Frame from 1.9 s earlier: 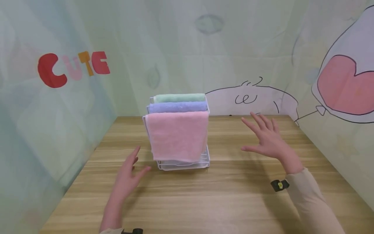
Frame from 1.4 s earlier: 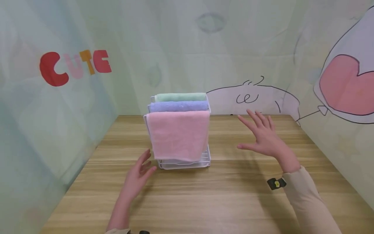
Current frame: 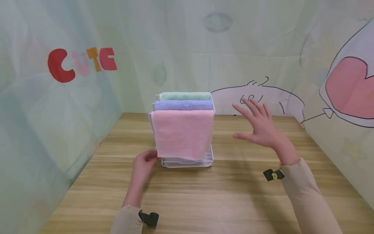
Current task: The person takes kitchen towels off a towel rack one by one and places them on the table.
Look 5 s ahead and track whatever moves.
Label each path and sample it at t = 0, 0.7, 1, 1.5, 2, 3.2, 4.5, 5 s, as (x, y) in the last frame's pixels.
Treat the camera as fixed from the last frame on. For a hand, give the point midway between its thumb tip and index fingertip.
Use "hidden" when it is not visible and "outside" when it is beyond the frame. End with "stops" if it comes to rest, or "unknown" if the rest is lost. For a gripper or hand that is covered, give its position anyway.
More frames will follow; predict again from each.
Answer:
pink towel: (183, 134) (183, 134) (183, 134) (183, 134) (182, 134) (181, 133) (183, 129) (184, 108)
right hand: (227, 121) (209, 105) (197, 106) (182, 113) (177, 114) (175, 113) (177, 106) (180, 78)

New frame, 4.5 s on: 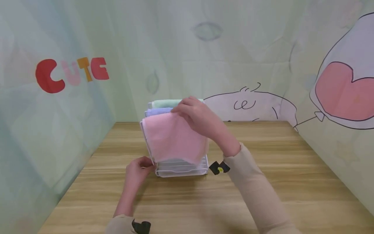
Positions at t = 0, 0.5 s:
pink towel: (176, 137) (177, 116)
right hand: (169, 114) (171, 85)

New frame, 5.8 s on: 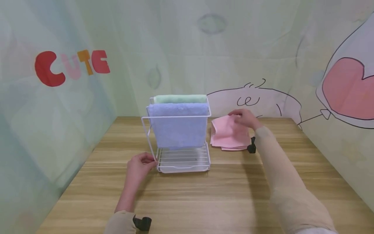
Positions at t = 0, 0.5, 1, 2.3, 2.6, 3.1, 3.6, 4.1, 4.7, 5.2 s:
right hand: (225, 118) (230, 121) (232, 119) (233, 121) (233, 124) (233, 123) (227, 106) (216, 92) (202, 83) (190, 86)

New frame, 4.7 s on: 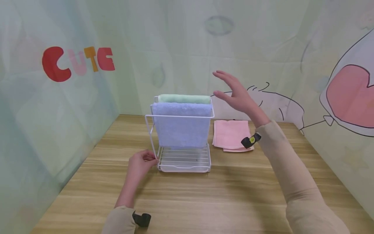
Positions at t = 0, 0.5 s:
right hand: (207, 84) (195, 86)

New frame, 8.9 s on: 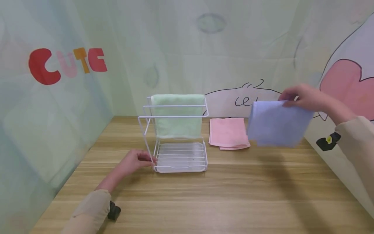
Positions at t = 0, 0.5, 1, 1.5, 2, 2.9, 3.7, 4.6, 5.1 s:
blue towel: (279, 123) (286, 150) (278, 145) (271, 137) (269, 135) stops
right hand: (272, 105) (275, 129) (269, 124) (263, 118) (261, 119) (258, 120) (258, 109) (249, 94) (241, 88)

